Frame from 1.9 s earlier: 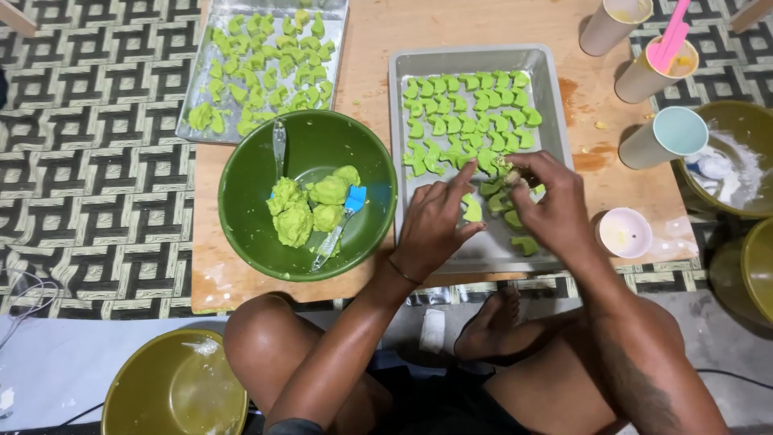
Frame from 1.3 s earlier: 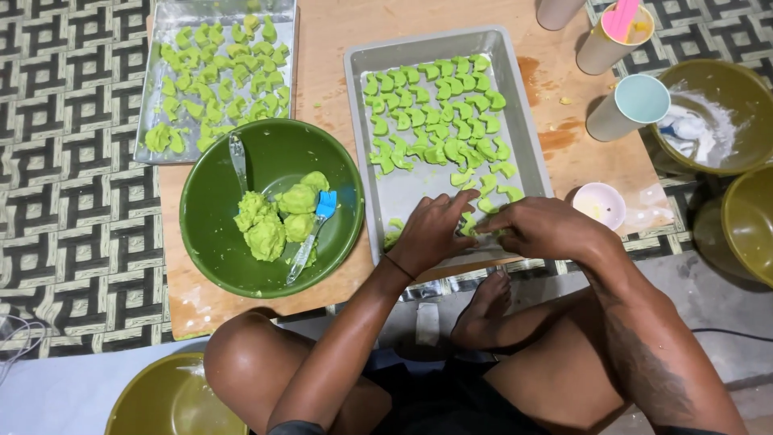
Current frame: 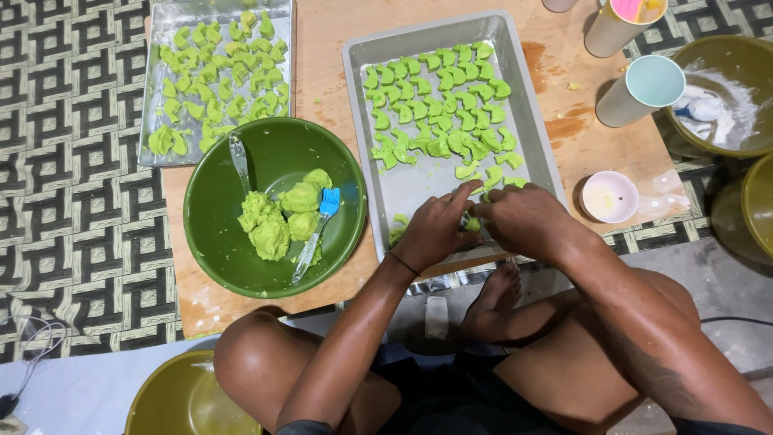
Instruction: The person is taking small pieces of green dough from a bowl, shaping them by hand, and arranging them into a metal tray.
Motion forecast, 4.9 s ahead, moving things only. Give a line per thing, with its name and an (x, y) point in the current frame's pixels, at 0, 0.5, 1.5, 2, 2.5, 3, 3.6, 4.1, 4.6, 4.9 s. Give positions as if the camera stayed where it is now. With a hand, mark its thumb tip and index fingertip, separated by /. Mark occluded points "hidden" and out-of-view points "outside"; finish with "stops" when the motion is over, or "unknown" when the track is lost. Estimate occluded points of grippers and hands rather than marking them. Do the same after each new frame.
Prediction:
green dough crescent: (472, 224) (470, 221) (468, 222) (463, 218) (460, 219) (458, 216) (459, 219) (459, 218) (466, 220) (471, 220)
left hand: (476, 240)/(481, 182) (475, 240)/(480, 177) (477, 240)/(472, 162) stops
right hand: (494, 223)/(482, 216) (495, 228)/(491, 233) (495, 227)/(475, 214) (495, 231)/(475, 226) (496, 231)/(476, 223) (493, 236)/(474, 229) (495, 232)/(477, 221) (503, 230)/(486, 224) (493, 232)/(475, 217) (489, 219)/(471, 210)

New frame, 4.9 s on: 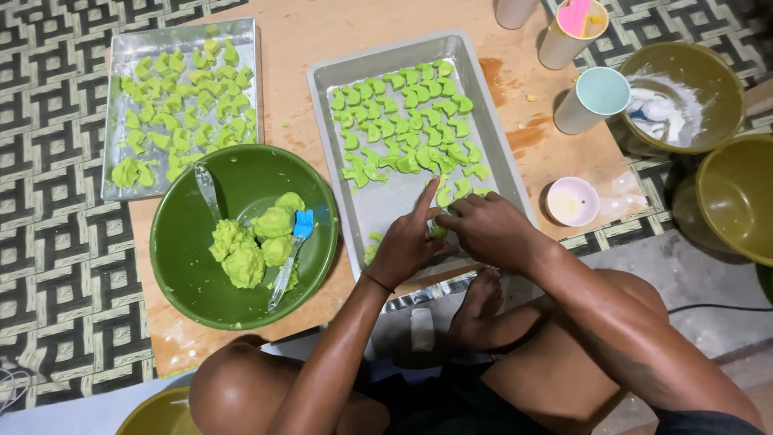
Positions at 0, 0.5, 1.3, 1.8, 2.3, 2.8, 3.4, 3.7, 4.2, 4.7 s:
metal crescent cookie cutter: (435, 230) (432, 229) (436, 222) (435, 222) (436, 222) (431, 217) (381, 183) (365, 202) (372, 211) (405, 227)
green dough lump: (373, 248) (373, 248) (373, 248) (373, 248) (373, 248) (373, 248) (373, 248) (380, 256) (382, 253) (441, 178)
green dough crescent: (437, 231) (437, 230) (440, 222) (438, 223) (438, 224) (433, 219) (415, 232) stops
left hand: (439, 247)/(435, 174) (433, 243)/(431, 175) (433, 239)/(434, 177) (434, 242)/(436, 183) (437, 238)/(437, 182) (437, 233)/(428, 176) (375, 192)/(374, 161) (347, 211)/(364, 166) (357, 225)/(370, 183) (408, 245)/(411, 205)
right hand: (462, 227)/(444, 219) (469, 231)/(439, 220) (471, 233)/(458, 228) (471, 231)/(463, 220) (462, 233)/(451, 216) (468, 227)/(456, 207) (431, 237)/(408, 219) (380, 268)/(374, 240) (384, 266)/(382, 244) (460, 168)/(453, 160)

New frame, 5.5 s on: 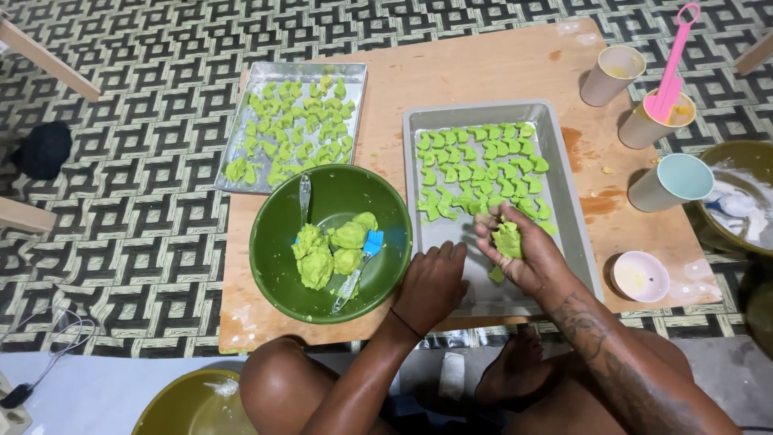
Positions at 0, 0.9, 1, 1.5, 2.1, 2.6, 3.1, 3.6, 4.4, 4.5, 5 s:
green dough lump: (507, 239) (519, 232) (523, 228) (531, 217) (507, 197) (520, 240) (473, 221) (431, 253) (480, 290) (476, 291) (459, 283)
left hand: (461, 284)/(463, 246) (467, 248)/(468, 220) (464, 248)/(465, 219) (450, 238)/(450, 209) (441, 231)/(438, 204) (446, 242)/(439, 203) (371, 216)/(411, 180) (409, 214)/(435, 194) (468, 266)/(458, 207) (465, 267)/(452, 202) (419, 235)/(451, 194)
right hand: (508, 202)/(493, 213) (543, 181)/(532, 228) (549, 180)/(526, 218) (573, 182)/(530, 184) (529, 191)/(508, 189) (539, 180)/(530, 231) (482, 217)/(477, 199) (420, 276)/(430, 229) (509, 267)/(502, 183) (513, 265)/(498, 182) (537, 245)/(497, 171)

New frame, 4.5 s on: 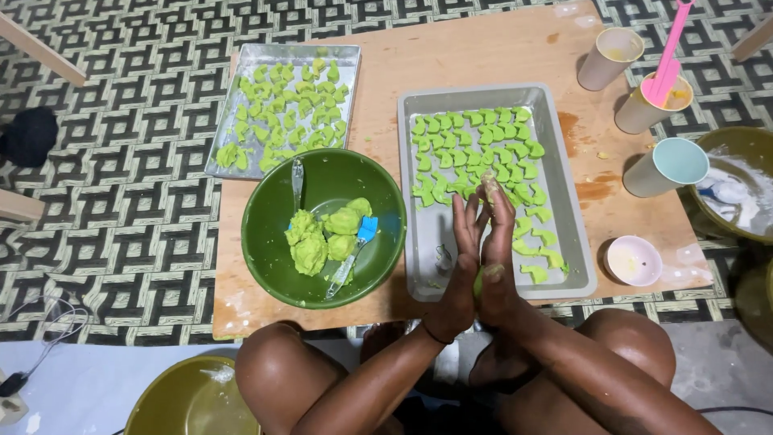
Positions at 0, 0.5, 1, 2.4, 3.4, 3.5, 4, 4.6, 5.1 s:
green dough lump: (478, 283) (460, 275) (478, 283) (472, 306) (435, 255) (455, 255) (467, 269) (451, 276) (448, 225)
left hand: (467, 258)/(454, 193) (420, 226)/(453, 185) (459, 254)/(460, 207) (460, 238)/(470, 208) (404, 200)/(423, 178) (425, 203)/(438, 174) (403, 205)/(434, 173) (356, 211)/(394, 172) (373, 208)/(417, 182)
right hand: (516, 257)/(501, 173) (541, 237)/(500, 162) (504, 260)/(500, 188) (481, 273)/(495, 177) (526, 212)/(511, 151) (478, 200)/(492, 152) (526, 184)/(492, 157) (463, 285)/(452, 260) (475, 239)/(463, 216)

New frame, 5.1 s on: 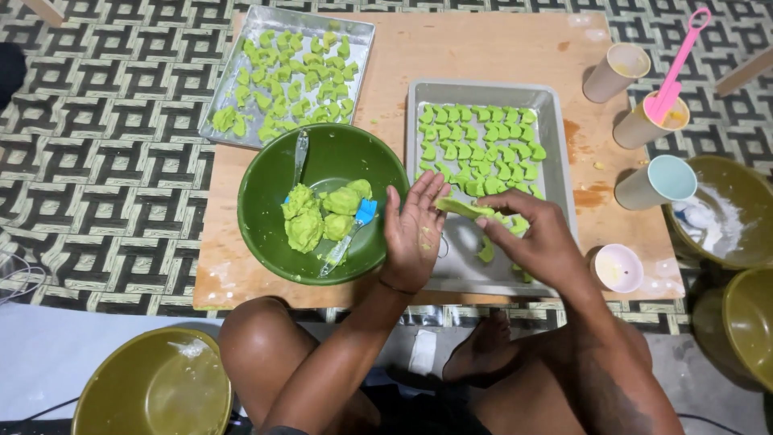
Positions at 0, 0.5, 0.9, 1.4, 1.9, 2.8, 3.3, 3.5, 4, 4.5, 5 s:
metal crescent cookie cutter: (441, 247) (443, 242) (444, 239) (467, 226) (452, 244) hidden hidden (468, 262) (468, 263) (450, 250) (431, 233)
green dough lump: (465, 209) (422, 231) (406, 224) (424, 232) (444, 248) (483, 271) (487, 272) (467, 261) (467, 264) (447, 250) (427, 234)
left hand: (385, 187)/(428, 166) (359, 180)/(440, 154) (332, 175)/(422, 137) (377, 180)/(442, 160) (407, 186)/(476, 187) (444, 240)/(473, 183) (458, 240)/(465, 186) (418, 222)/(452, 178) (414, 217)/(461, 180) (386, 208)/(433, 170) (366, 201)/(403, 154)
right hand: (485, 226)/(476, 203) (462, 251)/(452, 221) (449, 256)/(446, 224) (471, 247)/(461, 202) (464, 271)/(446, 240) (513, 218)/(522, 165) (502, 226)/(512, 175) (530, 217)/(541, 171) (479, 236)/(505, 186) (476, 225)/(474, 215) (442, 240)/(442, 216)

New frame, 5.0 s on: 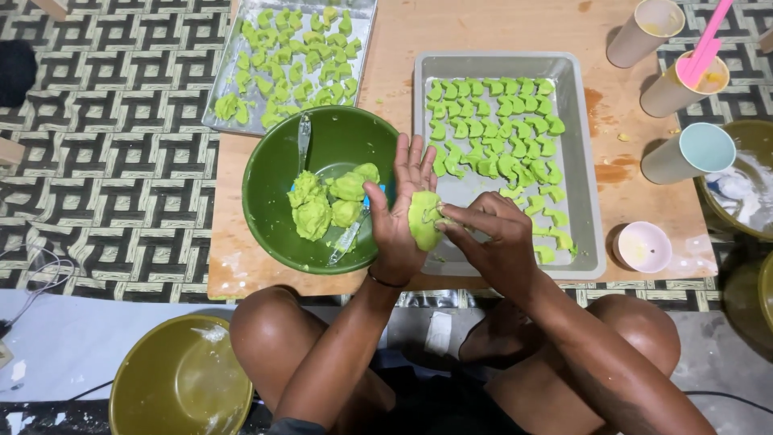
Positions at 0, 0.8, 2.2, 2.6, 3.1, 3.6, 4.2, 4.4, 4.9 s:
metal crescent cookie cutter: (430, 217) (436, 222) (447, 239) (442, 234) (431, 220) (436, 233) (437, 239) (440, 240) hidden
green dough lump: (424, 220) (430, 224) (437, 239) (433, 234) (426, 223) (435, 233) (435, 242) (438, 243) (441, 238)
left hand: (360, 186)/(400, 133) (370, 182)/(413, 137) (394, 176)/(460, 158) (382, 171)/(451, 152) (358, 181)/(411, 140) (415, 250)/(404, 143) (448, 256)/(415, 149) (433, 258)/(418, 146) (455, 261)/(427, 148)
right hand: (442, 224)/(443, 200) (454, 217)/(455, 198) (468, 232)/(463, 184) (466, 226)/(463, 190) (459, 223)/(444, 193) (456, 228)/(434, 215) (448, 242)/(431, 225) (443, 244)/(430, 225) (440, 245)/(429, 226)

